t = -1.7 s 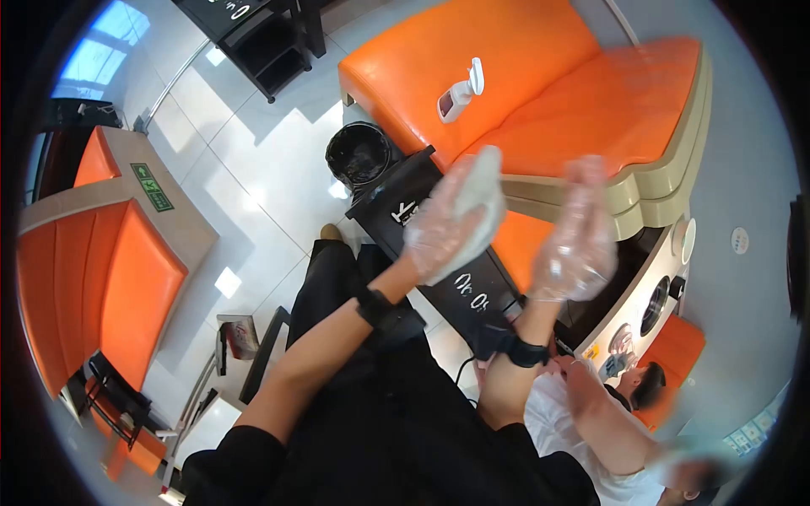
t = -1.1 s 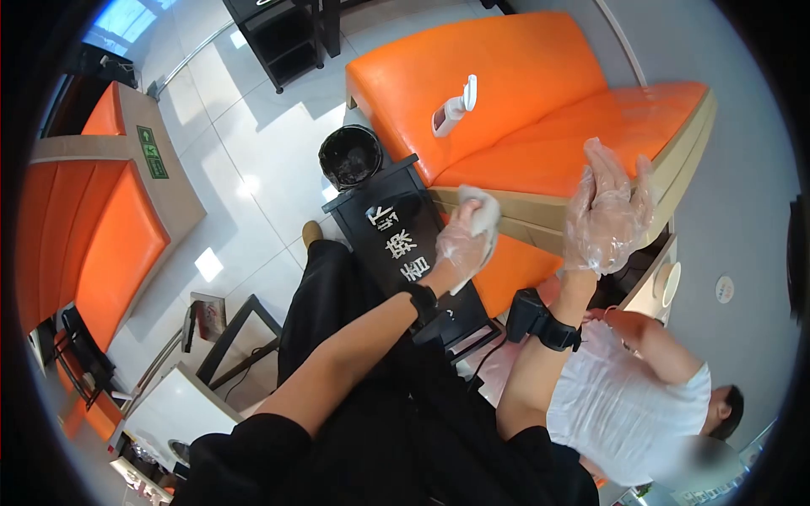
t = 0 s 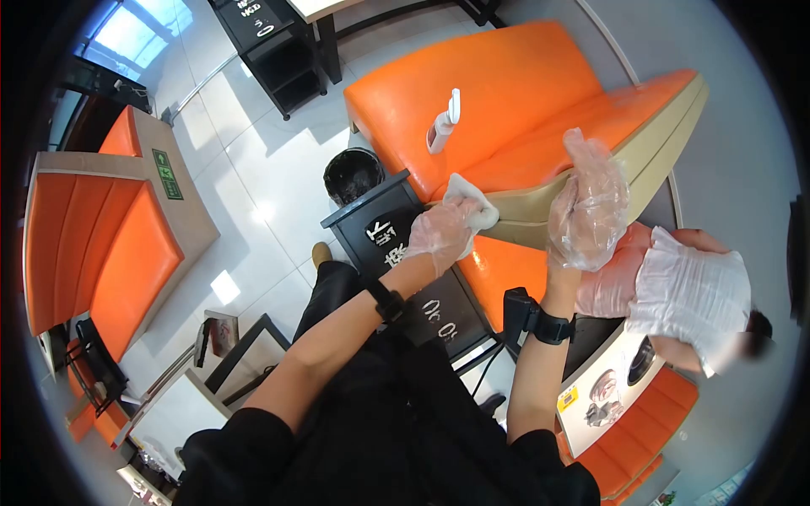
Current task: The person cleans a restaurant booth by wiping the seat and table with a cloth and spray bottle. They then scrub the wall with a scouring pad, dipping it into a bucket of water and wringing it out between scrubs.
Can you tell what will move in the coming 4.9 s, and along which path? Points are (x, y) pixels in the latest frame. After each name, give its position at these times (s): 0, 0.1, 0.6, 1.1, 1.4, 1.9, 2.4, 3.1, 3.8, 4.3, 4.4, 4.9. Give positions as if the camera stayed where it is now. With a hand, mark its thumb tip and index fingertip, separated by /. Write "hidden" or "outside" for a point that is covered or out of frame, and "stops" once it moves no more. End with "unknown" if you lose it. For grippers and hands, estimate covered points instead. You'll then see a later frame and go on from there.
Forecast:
white cleaning cloth: (470, 204) (486, 198) (451, 243) (643, 273) (633, 200) (637, 176) (611, 193) (599, 170) outside outside outside outside
left hand: (476, 226)/(478, 207) (486, 228)/(493, 204) (452, 225)/(443, 198) (536, 281)/(566, 227) (510, 245)/(512, 201) (445, 238)/(454, 203) (251, 143)/(263, 123) (258, 72)/(275, 69) (298, 4)/outside (296, 1)/outside outside outside
right hand: (562, 199)/(571, 172) (563, 199)/(569, 172) (508, 243)/(532, 200) (652, 275)/(694, 269) (622, 207)/(647, 179) (654, 170)/(670, 159) (593, 195)/(631, 180) (584, 140)/(618, 150) outside (350, 7)/(363, 17) (348, 6)/(361, 15) outside/(356, 4)

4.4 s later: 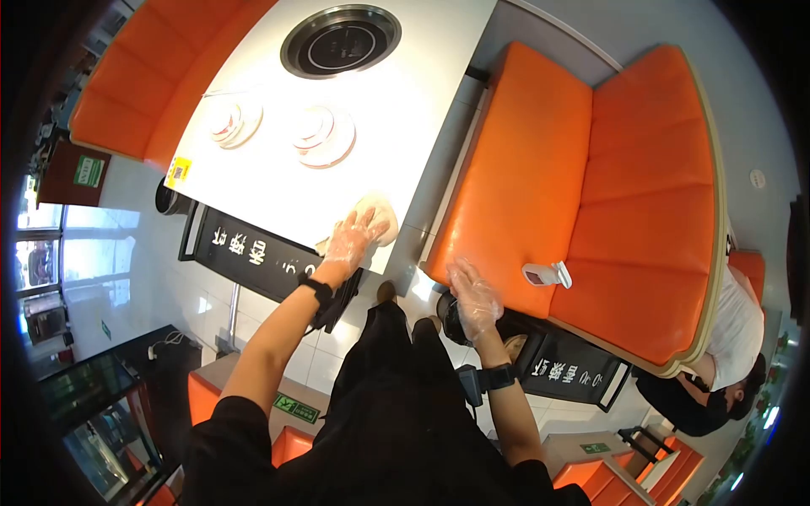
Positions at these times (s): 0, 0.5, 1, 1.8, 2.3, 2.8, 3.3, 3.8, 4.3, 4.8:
white cleaning cloth: (375, 219) (388, 222) (525, 249) (719, 245) (715, 265) (679, 202) (584, 235) (643, 197) (695, 148) (692, 115)
left hand: (359, 239)/(384, 223) (373, 246)/(399, 233) (505, 289)/(514, 227) (551, 233)/(553, 203) (506, 230)/(506, 205) (585, 228)/(576, 196) (579, 209)/(587, 219) (649, 199)/(637, 157) (692, 161)/(690, 140) (689, 125)/(695, 115)
right hand: (453, 271)/(458, 259) (445, 264)/(448, 253) (525, 253)/(539, 232) (714, 254)/(724, 234) (709, 278)/(720, 256) (681, 201)/(696, 189) (609, 220)/(607, 198) (713, 217)/(727, 214) (708, 177)/(719, 168) (713, 176)/(721, 166)

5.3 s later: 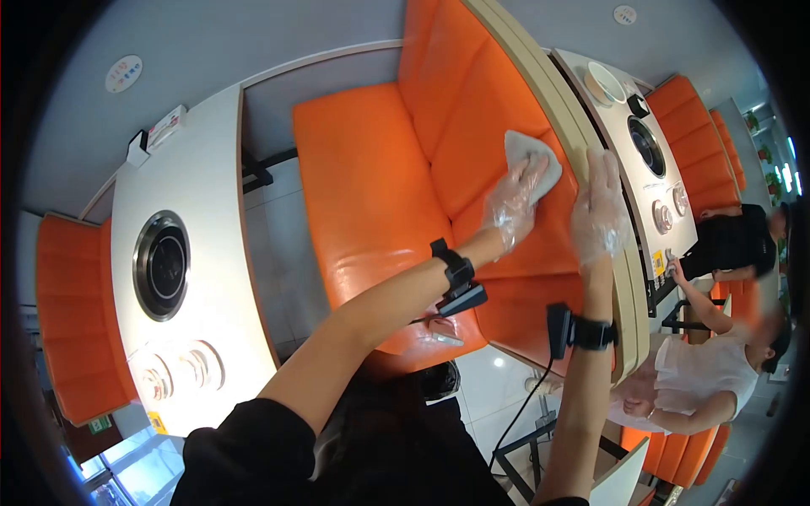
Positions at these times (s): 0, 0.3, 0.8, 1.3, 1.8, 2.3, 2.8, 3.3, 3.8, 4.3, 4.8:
white cleaning cloth: (532, 162) (519, 330) (556, 218) (543, 296) (613, 298) (579, 305) (442, 336) (411, 178) (482, 62) (445, 80) (327, 233)
left hand: (524, 201)/(545, 158) (529, 328)/(537, 294) (439, 374)/(433, 327) (410, 363)/(403, 333) (403, 357)/(405, 348) (412, 375)/(413, 366) (416, 368)/(395, 324) (415, 179)/(398, 156) (493, 96)/(476, 60) (447, 69)/(443, 70) (327, 222)/(329, 213)
right hand: (588, 183)/(594, 150) (542, 308)/(571, 269) (560, 239)/(568, 196) (550, 320)/(551, 303) (606, 329)/(603, 303) (578, 339)/(557, 322) (441, 341)/(456, 296) (474, 124)/(480, 89) (512, 67)/(527, 43) (516, 67)/(528, 43) (433, 270)/(438, 240)

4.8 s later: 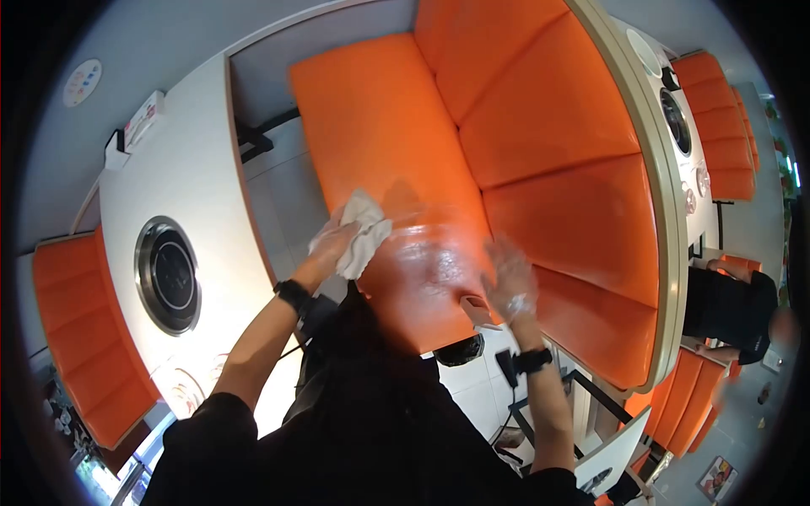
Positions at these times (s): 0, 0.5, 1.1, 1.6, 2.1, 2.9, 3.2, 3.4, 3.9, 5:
white cleaning cloth: (359, 231) (309, 291) (305, 288) (303, 284) (300, 291) (270, 330) (270, 329) (269, 330) (276, 346) (393, 458)
white spray bottle: (477, 312) (474, 313) (436, 278) (433, 265) (387, 259) (243, 300) (204, 298) (195, 300) (219, 303) (382, 475)
left hand: (358, 220)/(357, 205) (304, 286)/(298, 266) (301, 276)/(300, 264) (299, 274)/(299, 264) (293, 282)/(290, 271) (294, 349)/(272, 325) (292, 346)/(272, 323) (292, 348)/(271, 326) (289, 363)/(274, 342) (404, 496)/(387, 442)
right hand: (483, 274)/(489, 241) (475, 329)/(482, 318) (450, 295)/(459, 278) (444, 280)/(452, 262) (395, 272)/(405, 251) (236, 319)/(239, 289) (190, 314)/(190, 290) (179, 314)/(180, 293) (197, 324)/(204, 294) (386, 502)/(382, 476)

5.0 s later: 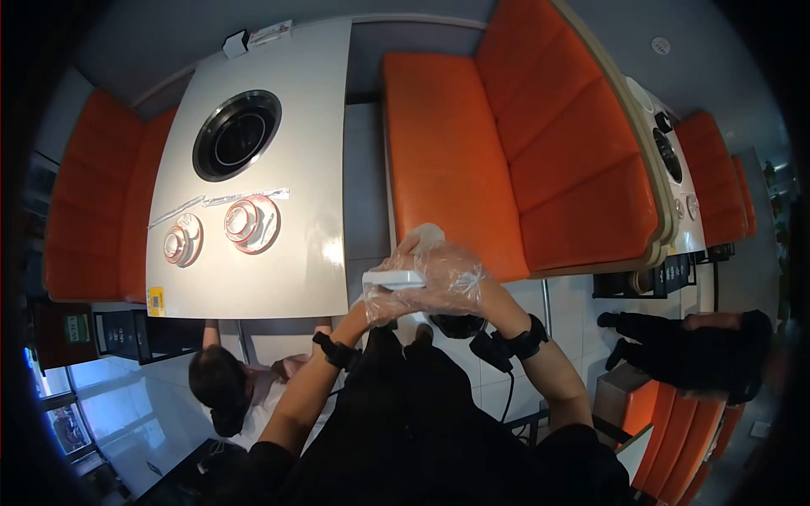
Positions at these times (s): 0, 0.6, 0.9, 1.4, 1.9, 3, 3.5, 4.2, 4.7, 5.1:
white cleaning cloth: (425, 238) (495, 242) (524, 233) (621, 216) (721, 203) (692, 151) (669, 134) (670, 152) (667, 162) (679, 187)
white spray bottle: (399, 283) (492, 284) (519, 267) (615, 252) (712, 215) (688, 135) (674, 150) (680, 165) (678, 178) (687, 210)
white plastic basin with a rag inside: (640, 95) (640, 95) (640, 95) (640, 95) (640, 95) (640, 95) (640, 95) (636, 97) (642, 117) (673, 148)
left hand: (422, 309)/(416, 245) (506, 309)/(491, 270) (539, 284)/(519, 242) (622, 268)/(618, 238) (726, 201)/(726, 180) (703, 144)/(685, 131) (679, 158)/(668, 139) (682, 165)/(669, 156) (679, 183)/(670, 164) (694, 213)/(682, 202)
right hand: (399, 299)/(402, 271) (513, 288)/(506, 252) (594, 229)/(604, 198) (661, 206)/(675, 183) (707, 245)/(704, 220) (684, 158)/(680, 143) (659, 115)/(653, 117) (633, 105)/(627, 104) (647, 131)/(642, 133) (682, 168)/(676, 171)

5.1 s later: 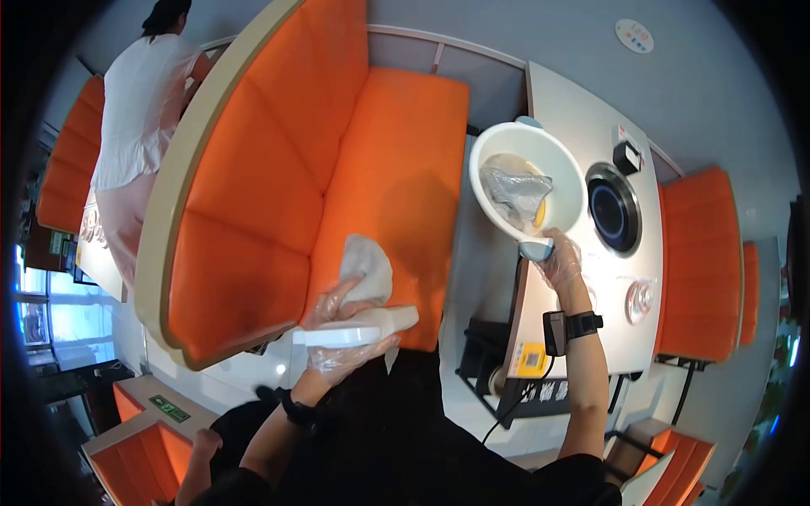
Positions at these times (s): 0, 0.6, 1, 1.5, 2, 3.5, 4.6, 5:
white cleaning cloth: (364, 269) (367, 338) (495, 375) (567, 377) (588, 375) (572, 373) (578, 440) (620, 390)
white spray bottle: (363, 328) (363, 393) (486, 441) (553, 430) (576, 424) (622, 347) stops
white plastic basin with a rag inside: (526, 182) (499, 338) (517, 381) (546, 370) (556, 365) stops
left hand: (398, 343)/(377, 307) (383, 398)/(367, 369) (487, 434)/(483, 375) (544, 432)/(553, 396) (568, 428)/(578, 378) (576, 367)/(574, 360) (568, 435)/(565, 425) (583, 434)/(584, 422)
right hand: (545, 229)/(537, 233) (510, 379)/(508, 378) (518, 414)/(509, 413) (528, 400)/(522, 400) (564, 420)/(588, 409) (607, 342)/(611, 344) (582, 444)/(588, 433) (615, 392)/(636, 386)

